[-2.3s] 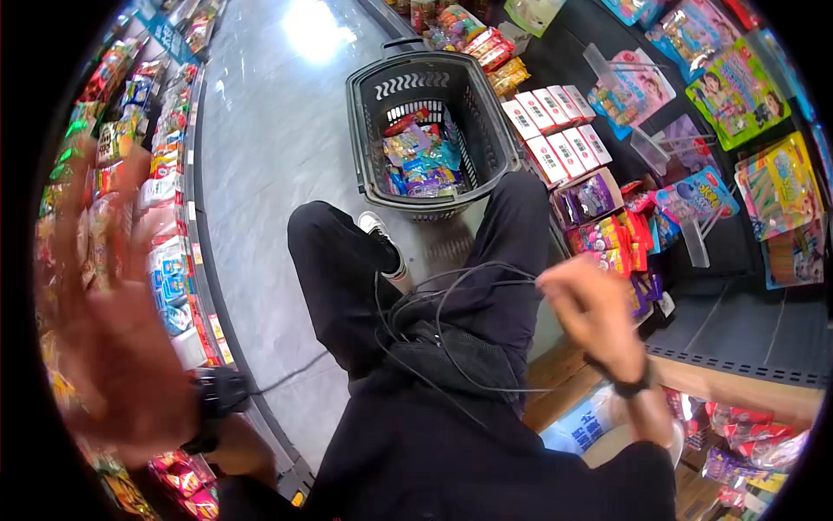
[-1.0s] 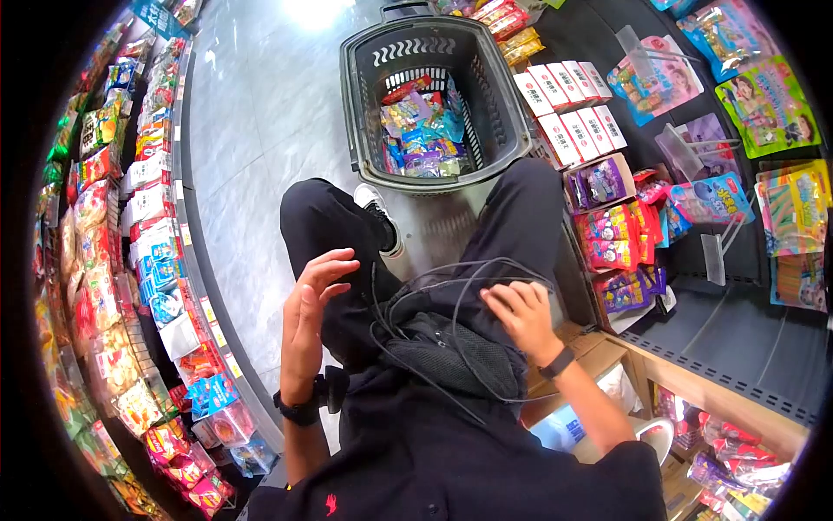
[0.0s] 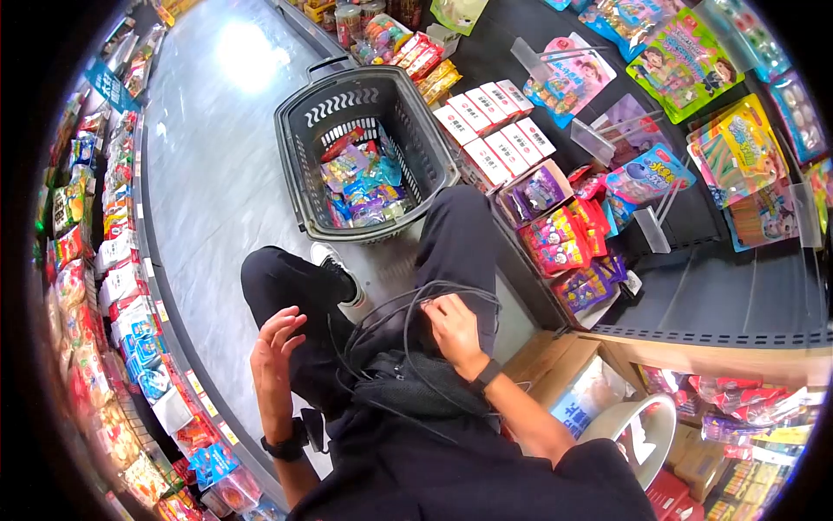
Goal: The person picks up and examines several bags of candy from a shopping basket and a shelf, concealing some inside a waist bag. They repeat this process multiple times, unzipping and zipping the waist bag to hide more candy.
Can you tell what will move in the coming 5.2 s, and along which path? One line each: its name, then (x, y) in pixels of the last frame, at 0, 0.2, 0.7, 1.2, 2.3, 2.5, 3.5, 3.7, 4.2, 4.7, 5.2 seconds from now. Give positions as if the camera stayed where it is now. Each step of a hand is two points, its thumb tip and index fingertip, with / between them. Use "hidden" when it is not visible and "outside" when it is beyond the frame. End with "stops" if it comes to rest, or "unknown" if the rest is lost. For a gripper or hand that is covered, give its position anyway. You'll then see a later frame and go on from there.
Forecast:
light purple candy bag: hidden hidden hidden hidden (352, 156) (364, 178) (348, 230) (352, 228) (428, 316) (522, 282) (546, 264)
left hand: (261, 341)/(289, 314) (277, 333)/(307, 310) (247, 313)/(248, 292) (326, 133)/(325, 146) (323, 132)/(324, 136) (328, 185)/(334, 173) (325, 302)/(330, 277) (327, 295)/(332, 272) (400, 293)/(396, 266) (494, 303)/(490, 277) (537, 257)/(534, 243)
right hand: (429, 312)/(424, 304) (434, 317)/(435, 301) (452, 346)/(443, 327) (357, 118)/(359, 114) (362, 142)/(360, 152) (376, 149)/(371, 146) (390, 271)/(387, 251) (379, 267)/(375, 241) (470, 298)/(466, 274) (549, 312)/(561, 292) (558, 286)/(557, 284)

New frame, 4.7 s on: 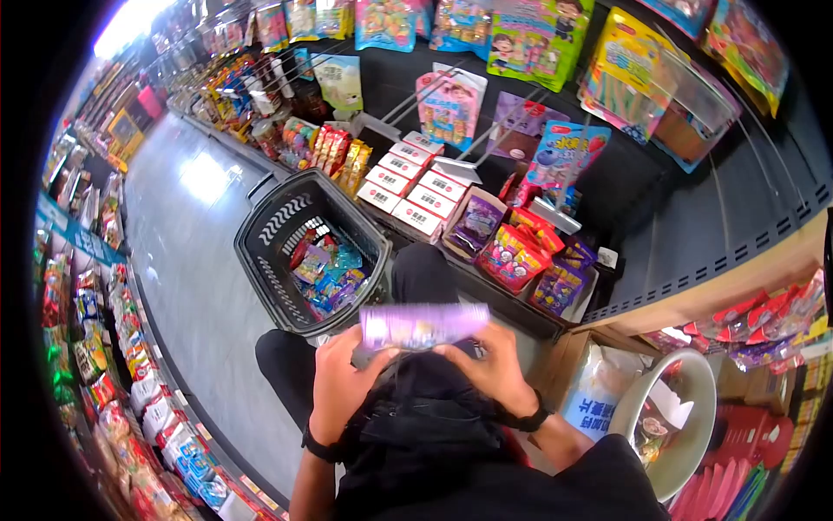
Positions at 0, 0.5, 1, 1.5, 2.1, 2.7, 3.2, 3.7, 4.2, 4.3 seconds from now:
light purple candy bag: (422, 326) (473, 293) (480, 238) (479, 220) stops
left hand: (391, 353)/(381, 335) (450, 294)/(446, 282) (458, 242)/(460, 231) (459, 229)/(462, 224) (407, 366)/(407, 354) (395, 369)/(381, 353) (394, 371)/(379, 355) (391, 373)/(382, 354) (408, 386)/(418, 372) (408, 389)/(417, 373)
right hand: (444, 344)/(443, 325) (486, 309)/(490, 306) (491, 241)/(497, 241) (483, 229)/(491, 224) (445, 370)/(454, 363) (406, 367)/(404, 353) (402, 365)/(403, 356) (470, 398)/(475, 391) (468, 413)/(476, 407) (468, 417)/(476, 410)

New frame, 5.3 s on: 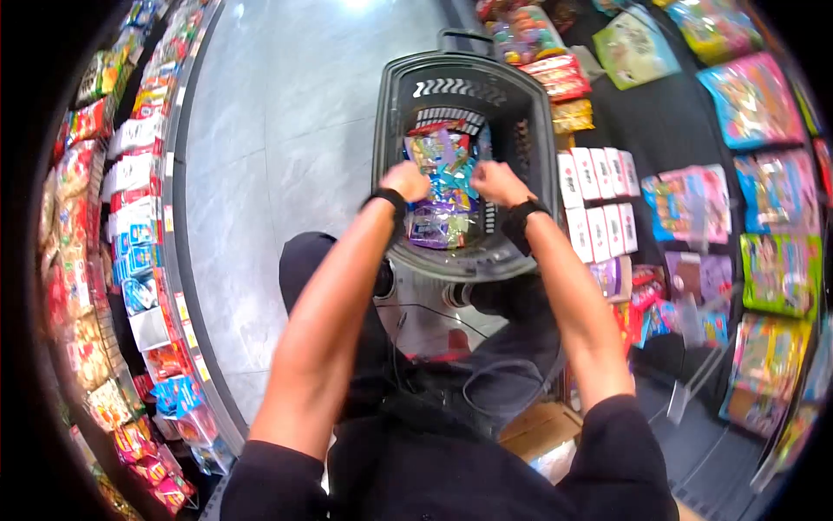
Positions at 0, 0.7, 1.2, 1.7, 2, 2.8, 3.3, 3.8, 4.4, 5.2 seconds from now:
dark purple candy bag: (439, 228) (431, 229) (539, 171) (302, 424) (292, 418) (428, 449) (462, 405) (594, 471) (493, 506) hidden
left hand: (426, 178)/(411, 184) (445, 226)/(439, 225) (508, 204)/(509, 195) (281, 406)/(272, 375) (271, 406)/(263, 376) (412, 435)/(422, 401) (444, 393)/(452, 374) (572, 450)/(599, 444) (465, 480)/(453, 461) unknown
right hand: (469, 181)/(475, 177) (441, 218)/(442, 214) (558, 211)/(554, 191) unknown

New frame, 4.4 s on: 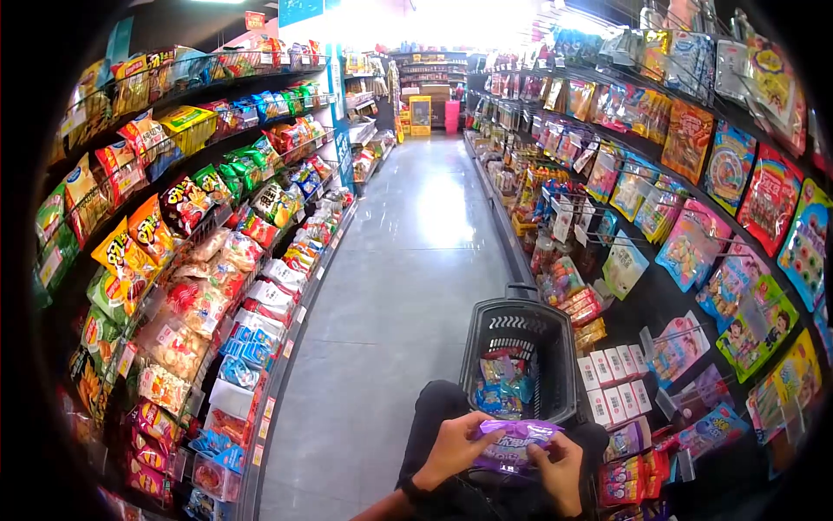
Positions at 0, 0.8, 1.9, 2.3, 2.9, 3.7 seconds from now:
dark purple candy bag: (515, 444) hidden hidden (593, 458) (649, 411) (631, 437)

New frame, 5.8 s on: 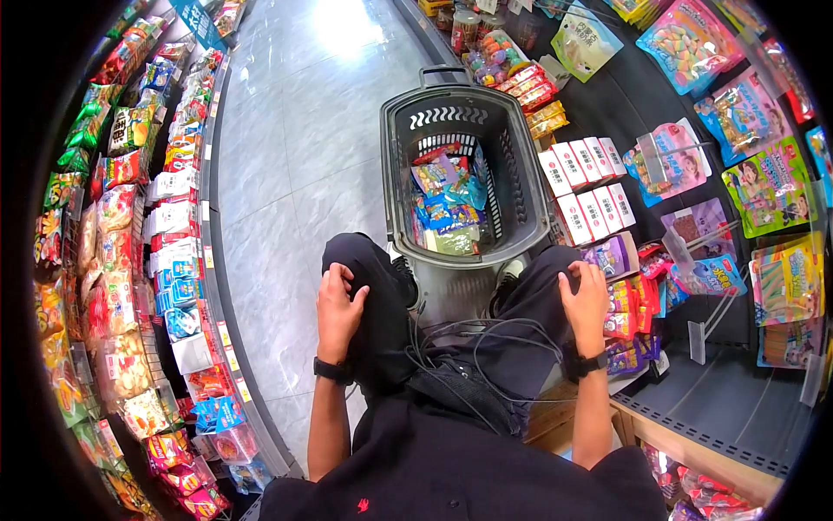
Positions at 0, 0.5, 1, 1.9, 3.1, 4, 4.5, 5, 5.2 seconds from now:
left hand: (364, 288)/(348, 279) (364, 288)/(348, 279) (364, 288)/(348, 279) (365, 288)/(348, 279) (364, 288)/(348, 279) (365, 289)/(348, 279) (365, 288)/(348, 279) (392, 244)/(379, 221) (477, 114)/(463, 93)

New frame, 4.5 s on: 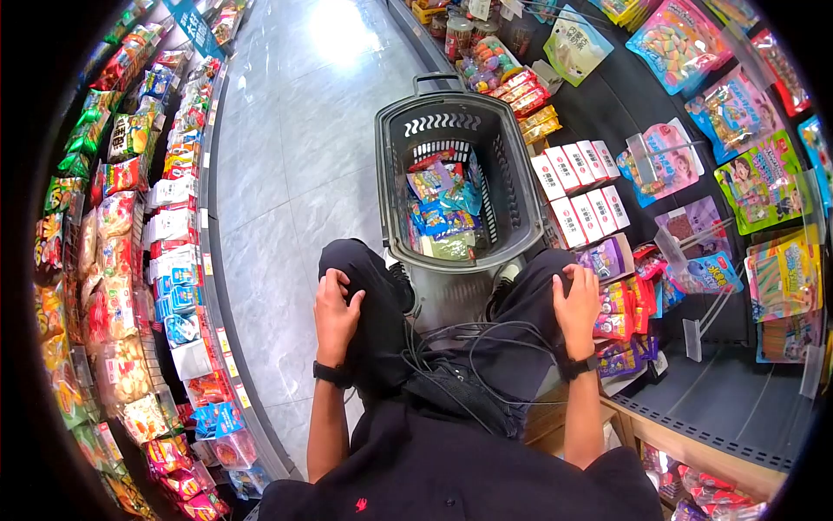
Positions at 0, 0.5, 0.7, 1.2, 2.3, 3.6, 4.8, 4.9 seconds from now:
light blue candy bag: (474, 168) (474, 168) (474, 168) (471, 170) (526, 237) (652, 296) hidden hidden
left hand: (360, 293)/(344, 283) (385, 248)/(373, 226) (466, 120)/(453, 100) (469, 162)/(465, 158) (493, 257)/(496, 241) (653, 314)/(655, 306) (454, 154)/(447, 156) (452, 176)/(444, 179)
right hand: (559, 278)/(569, 271) (553, 255)/(561, 245) (504, 140)/(508, 134) (472, 173)/(478, 171) (559, 270)/(552, 261) (664, 311)/(671, 319) (475, 137)/(477, 133) (473, 162)/(474, 158)

